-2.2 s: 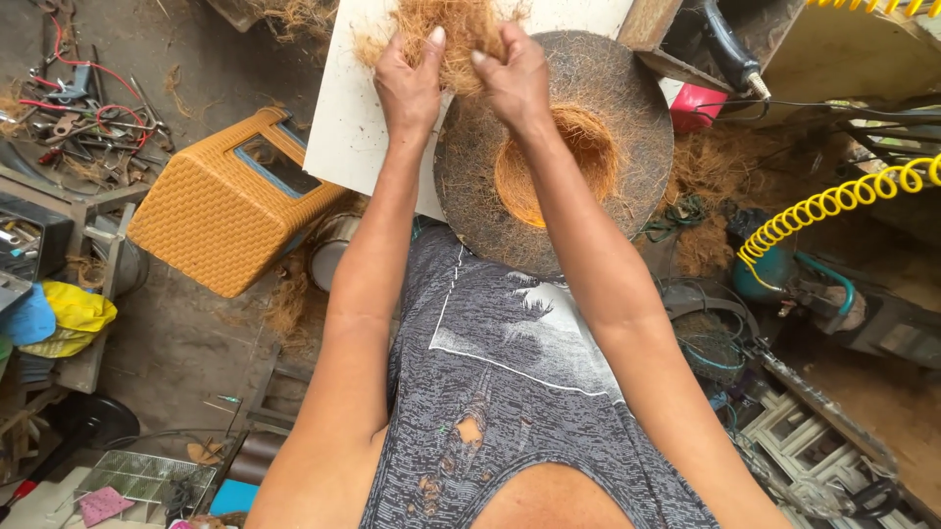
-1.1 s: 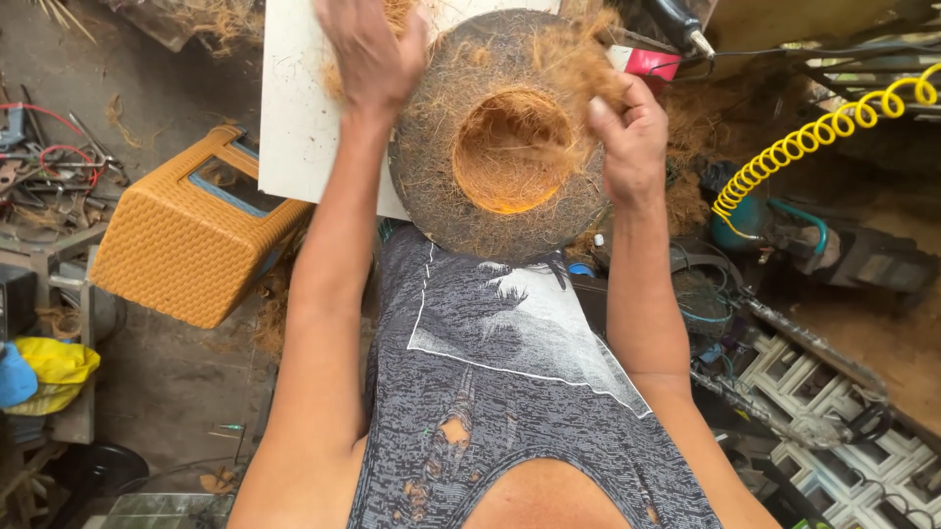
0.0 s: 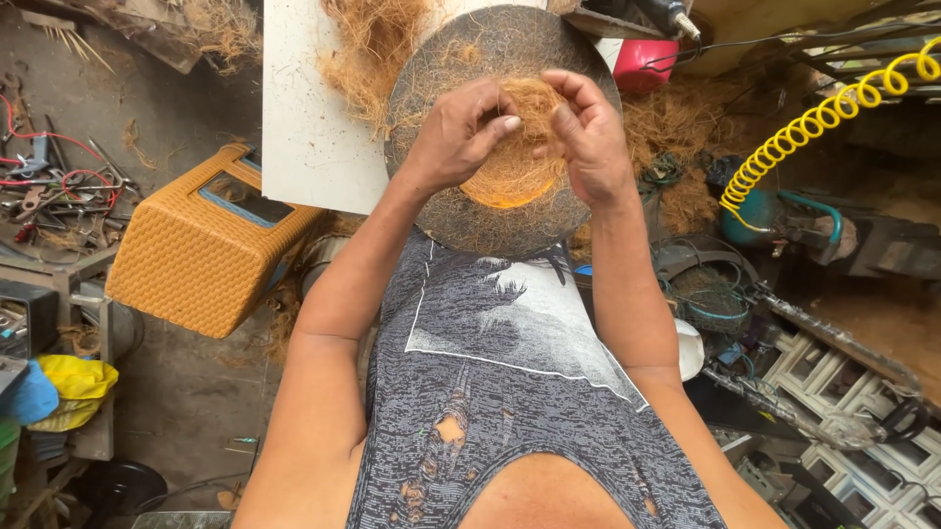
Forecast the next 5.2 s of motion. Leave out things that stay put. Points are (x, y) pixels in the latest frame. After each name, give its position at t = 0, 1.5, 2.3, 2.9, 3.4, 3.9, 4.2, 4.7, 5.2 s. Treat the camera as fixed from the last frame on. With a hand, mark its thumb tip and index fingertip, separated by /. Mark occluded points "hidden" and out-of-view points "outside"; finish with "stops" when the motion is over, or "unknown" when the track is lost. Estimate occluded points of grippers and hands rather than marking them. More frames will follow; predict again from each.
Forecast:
small tuft of coconut fiber: (529, 115) (579, 140) (523, 159) (503, 169) (545, 152) (521, 155) (512, 146) (511, 119) (511, 115)
left hand: (514, 115)/(503, 126) (344, 151)/(328, 123) (516, 144)/(513, 138) (472, 133)/(471, 152) (277, 84)/(292, 102) (324, 119)/(297, 89) (499, 150)/(502, 157) (505, 101)/(504, 111) (503, 100)/(509, 114)
right hand: (547, 106)/(541, 82) (612, 154)/(617, 146) (531, 162)/(534, 158) (522, 187)/(522, 189) (571, 164)/(565, 165) (542, 158)/(545, 155) (527, 130)/(524, 129) (525, 132)/(519, 131) (520, 129)/(517, 114)

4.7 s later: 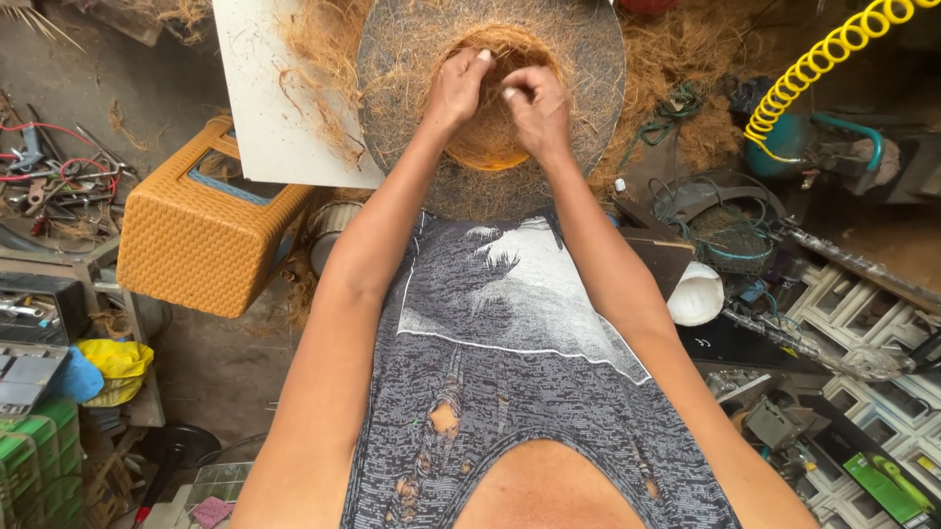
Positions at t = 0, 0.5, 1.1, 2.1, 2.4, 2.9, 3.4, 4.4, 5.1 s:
large bundle of brown coconut fiber: (324, 41) (324, 41) (324, 41) (352, 6) outside outside outside outside outside
left hand: (488, 50)/(490, 61) (485, 51)/(494, 65) (493, 63)/(498, 79) outside outside outside (251, 12)/outside (314, 36)/outside (279, 14)/outside
right hand: (514, 85)/(507, 85) (508, 81)/(504, 64) (506, 84)/(503, 66) (511, 65)/(502, 53) (438, 53)/(426, 45) outside outside (345, 21)/outside (387, 13)/(393, 16)

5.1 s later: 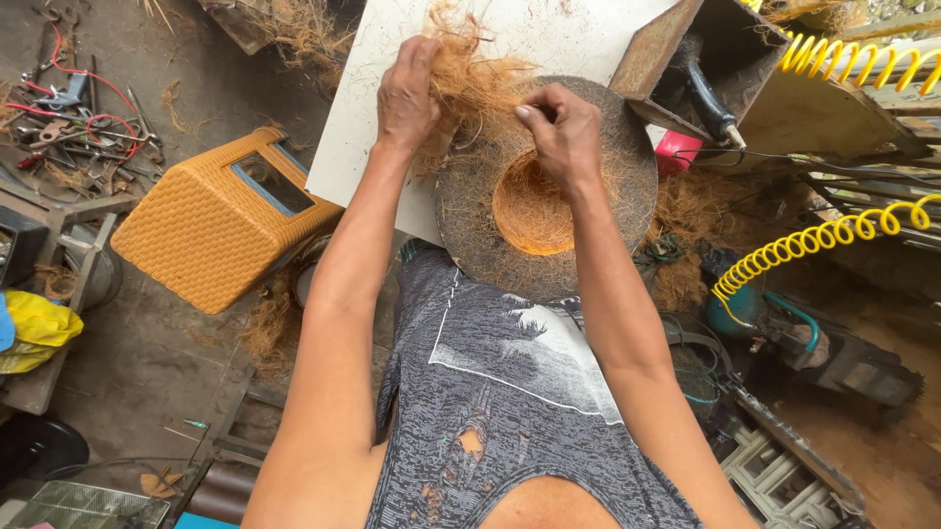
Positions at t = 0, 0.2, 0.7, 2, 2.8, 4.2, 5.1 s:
large bundle of brown coconut fiber: (468, 73) (481, 72) (468, 75) (468, 121) stops
small tuft of coconut fiber: hidden hidden hidden (605, 198) (580, 212) (562, 232) (617, 252)
left hand: (416, 75)/(435, 40) (431, 61)/(453, 45) (468, 96)/(499, 71) (607, 215)/(600, 175) (568, 235)/(557, 203) (557, 229)/(551, 218) (499, 249)/(501, 244)
right hand: (520, 107)/(524, 110) (513, 112)/(526, 95) (503, 91)/(498, 90) (624, 203)/(626, 205) (595, 222)/(606, 216) (571, 234)/(578, 222) (627, 244)/(635, 240)

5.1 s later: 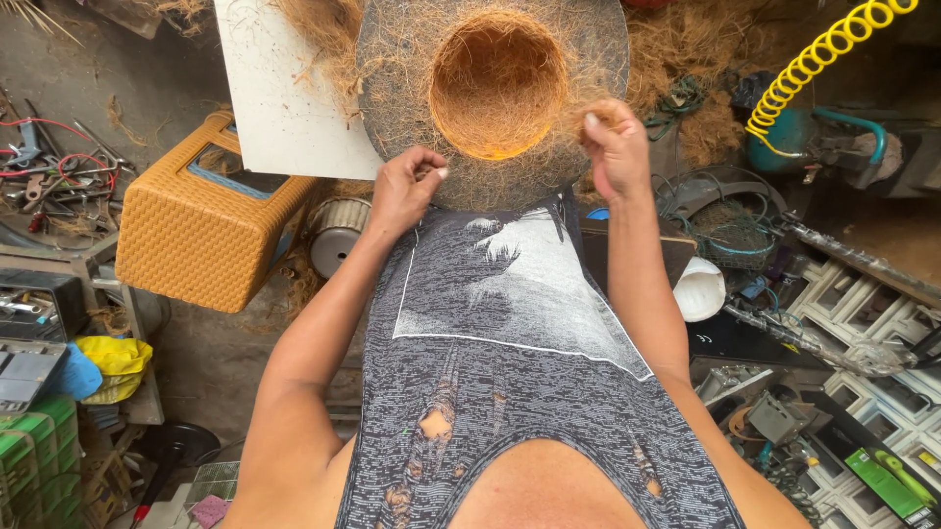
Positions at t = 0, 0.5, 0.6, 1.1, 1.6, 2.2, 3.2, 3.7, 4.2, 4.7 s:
large bundle of brown coconut fiber: (324, 29) (324, 29) (324, 29) (324, 29) (324, 29) (324, 29) (324, 29) (274, 39) (232, 46) (235, 68)
small tuft of coconut fiber: (570, 129) (569, 130) (520, 138) (502, 141) (510, 123) (530, 80) hidden hidden hidden hidden
left hand: (443, 172)/(443, 164) (443, 142)/(434, 107) (485, 151)/(459, 97) (488, 131)/(481, 127) (502, 133)/(493, 111) (517, 112)/(522, 107) (505, 72)/(504, 48) unknown
right hand: (580, 116)/(587, 107) (564, 137)/(568, 125) (537, 152)/(541, 138) (518, 145)/(524, 130) (527, 121)/(528, 116) (560, 71)/(558, 77) (516, 94)/(518, 71) (485, 105)/(477, 78) (420, 86)/(409, 74) (320, 58)/outside

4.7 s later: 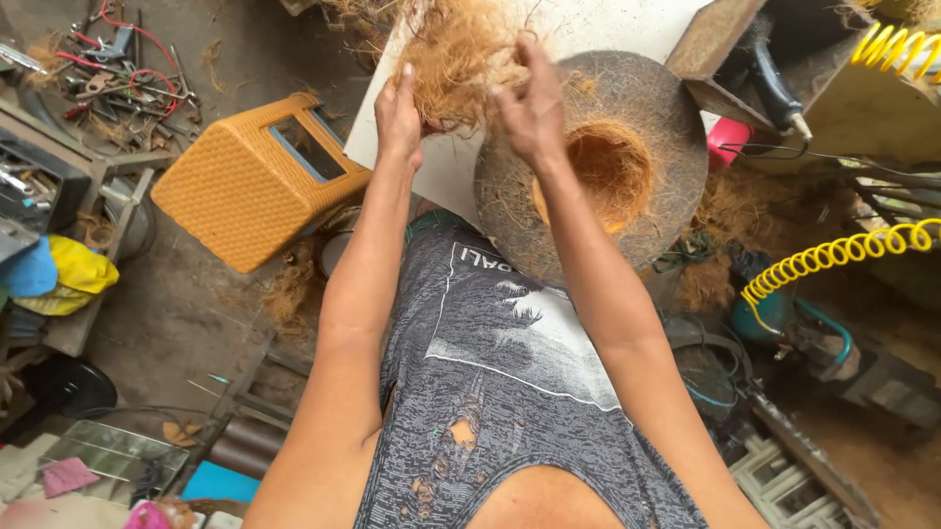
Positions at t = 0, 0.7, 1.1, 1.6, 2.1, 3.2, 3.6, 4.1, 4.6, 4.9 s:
large bundle of brown coconut fiber: (456, 62) (462, 17) (469, 25) outside (445, 32) (475, 63) (466, 43) (452, 15) outside outside
left hand: (409, 66)/(404, 67) (407, 21)/outside (450, 30)/(453, 29) outside (418, 30)/(407, 30) (381, 133)/(385, 136) (423, 118)/(431, 126) (418, 94)/(412, 79) (402, 67)/(402, 81) (430, 96)/(436, 96)
right hand: (498, 85)/(520, 33) outside outside (474, 37)/(480, 29) (462, 37)/(496, 31) outside (418, 84)/(447, 74) (488, 94)/(488, 108) (523, 111)/(526, 129) (484, 112)/(490, 111)

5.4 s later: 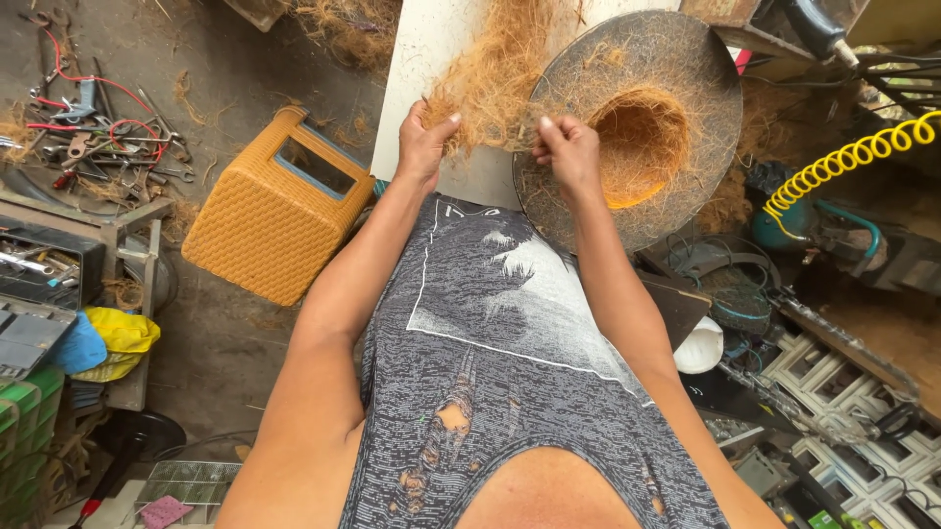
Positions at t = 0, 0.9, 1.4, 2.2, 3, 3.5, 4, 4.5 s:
wad of coconut fiber: (488, 115) (491, 92) (470, 95) (489, 92) (510, 75) (537, 90) (533, 95) (526, 87)
left hand: (456, 117)/(439, 105) (394, 127)/(395, 111) (399, 105)/(399, 89) (469, 86)/(460, 44) (464, 97)/(465, 63) (537, 73)/(526, 79) (524, 91)/(524, 66) (515, 85)/(510, 52)
right hand: (547, 118)/(545, 120) (563, 55)/(552, 59) (538, 57)/(530, 29) (544, 46)/(533, 64) (604, 51)/(622, 32) (579, 55)/(592, 52) (567, 53)/(572, 57) (576, 46)/(576, 49)

